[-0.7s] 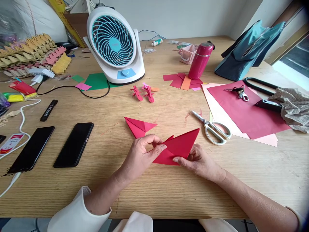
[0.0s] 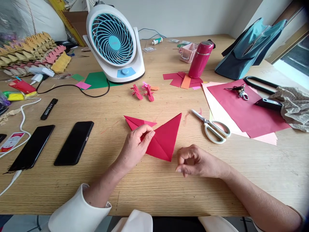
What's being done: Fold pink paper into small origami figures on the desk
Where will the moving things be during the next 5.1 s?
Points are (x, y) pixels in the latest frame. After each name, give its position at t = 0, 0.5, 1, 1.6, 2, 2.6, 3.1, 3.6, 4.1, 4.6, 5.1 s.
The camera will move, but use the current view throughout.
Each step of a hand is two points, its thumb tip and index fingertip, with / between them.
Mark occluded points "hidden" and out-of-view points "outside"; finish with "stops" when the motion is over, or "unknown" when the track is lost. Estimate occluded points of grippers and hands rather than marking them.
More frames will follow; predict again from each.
folded pink origami paper: (163, 140) (170, 157) (174, 152) (172, 151) stops
left hand: (155, 132)/(153, 139) (166, 145)/(166, 146) (167, 152)/(170, 145) (166, 151)/(169, 141) (165, 152)/(169, 143) (166, 150)/(171, 145) stops
right hand: (175, 170)/(183, 172) (180, 144)/(181, 141) (182, 138)/(183, 131) (180, 143)/(180, 139) (182, 145)/(179, 142) (180, 156)/(173, 151) (182, 159)/(173, 154) (183, 162)/(174, 154) (184, 161)/(175, 155) stops

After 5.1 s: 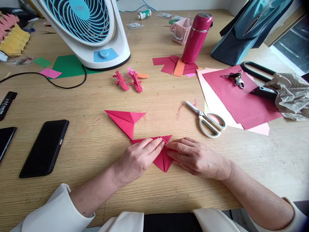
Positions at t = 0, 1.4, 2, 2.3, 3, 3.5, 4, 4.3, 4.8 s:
left hand: (155, 151)/(165, 143) (155, 152)/(164, 143) (153, 151)/(164, 145) (155, 151)/(164, 144) (153, 151)/(166, 145) (153, 154)/(166, 147) (156, 166)/(168, 159) (159, 174)/(171, 167) (159, 142)/(159, 134)
right hand: (175, 160)/(168, 156) (175, 160)/(168, 155) (179, 158)/(168, 150) (172, 155)/(162, 143) (184, 160)/(173, 152) (184, 157)/(174, 155) (177, 156)/(166, 150) (171, 153)/(168, 149) (169, 157)/(171, 152)

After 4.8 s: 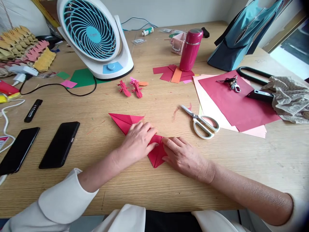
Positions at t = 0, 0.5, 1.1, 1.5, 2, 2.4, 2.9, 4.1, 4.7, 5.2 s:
left hand: (155, 142)/(156, 134) (157, 138)/(151, 141) (150, 137)/(147, 135) (154, 139)/(150, 130) (155, 138)/(154, 136) (155, 135)/(153, 138) (146, 135)/(145, 140) (140, 135)/(134, 140) (142, 134)/(138, 139) (139, 130)/(135, 139)

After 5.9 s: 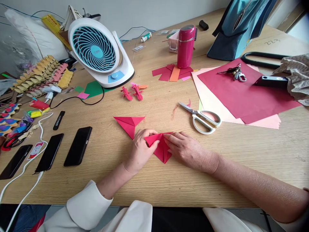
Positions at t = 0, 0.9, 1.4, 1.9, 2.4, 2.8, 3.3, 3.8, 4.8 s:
left hand: (156, 140)/(157, 136) (157, 148)/(166, 142) (156, 151)/(167, 143) (157, 154)/(166, 143) (157, 158)/(164, 141) (157, 153)/(164, 141) (156, 154)/(164, 142) (154, 162)/(163, 141) (159, 160)/(162, 136)
right hand: (169, 149)/(168, 147) (173, 148)/(165, 139) (173, 149)/(164, 140) (176, 154)/(167, 153) (175, 159)/(164, 156) (174, 159)/(163, 156) (173, 159)/(163, 153) stops

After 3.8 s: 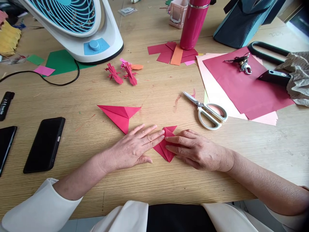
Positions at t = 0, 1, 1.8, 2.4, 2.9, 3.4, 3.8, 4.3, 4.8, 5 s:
folded pink origami paper: (165, 144) (166, 143) (165, 144) (168, 139) (161, 134) (153, 122) (155, 125) (152, 135) (155, 129) (158, 138)
left hand: (154, 161)/(165, 137) (161, 160)/(164, 132) (160, 154)/(163, 131) (168, 125)/(161, 129) (161, 117)/(154, 124) (149, 105)/(143, 115) (153, 107)/(150, 115) (161, 118)/(157, 121) (148, 108)/(155, 115) (155, 136)/(155, 127)
right hand: (178, 156)/(166, 148) (178, 157)/(164, 149) (180, 167)/(166, 160) (193, 140)/(186, 132) (155, 136)/(158, 133) (150, 140)/(156, 142) (151, 148)/(165, 152) (166, 128)/(165, 118) (168, 129)/(168, 129) (169, 135)/(167, 133)

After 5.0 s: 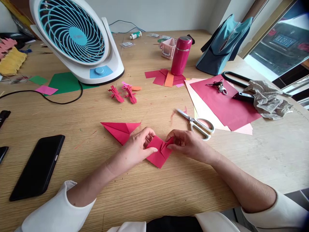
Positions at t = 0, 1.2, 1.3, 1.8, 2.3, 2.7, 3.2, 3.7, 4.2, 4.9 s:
folded pink origami paper: (158, 151) (163, 161) (163, 161) (164, 163) (165, 163) (165, 163) (165, 162) (166, 163) stops
left hand: (156, 150)/(155, 141) (158, 163)/(165, 156) (156, 163)/(167, 156) (156, 169)/(168, 159) (158, 170)/(169, 160) (159, 169)/(167, 163) (165, 166)/(170, 164) (167, 161)/(166, 165) (164, 157)/(165, 162) (165, 157)/(165, 161)
right hand: (169, 147)/(167, 146) (170, 156)/(171, 159) (173, 159)/(172, 160) (179, 169)/(171, 163) (177, 168)/(172, 162) (177, 168)/(172, 163) (177, 169)/(173, 168) (177, 162)/(176, 166) (177, 158)/(178, 162) (180, 163)/(173, 162)

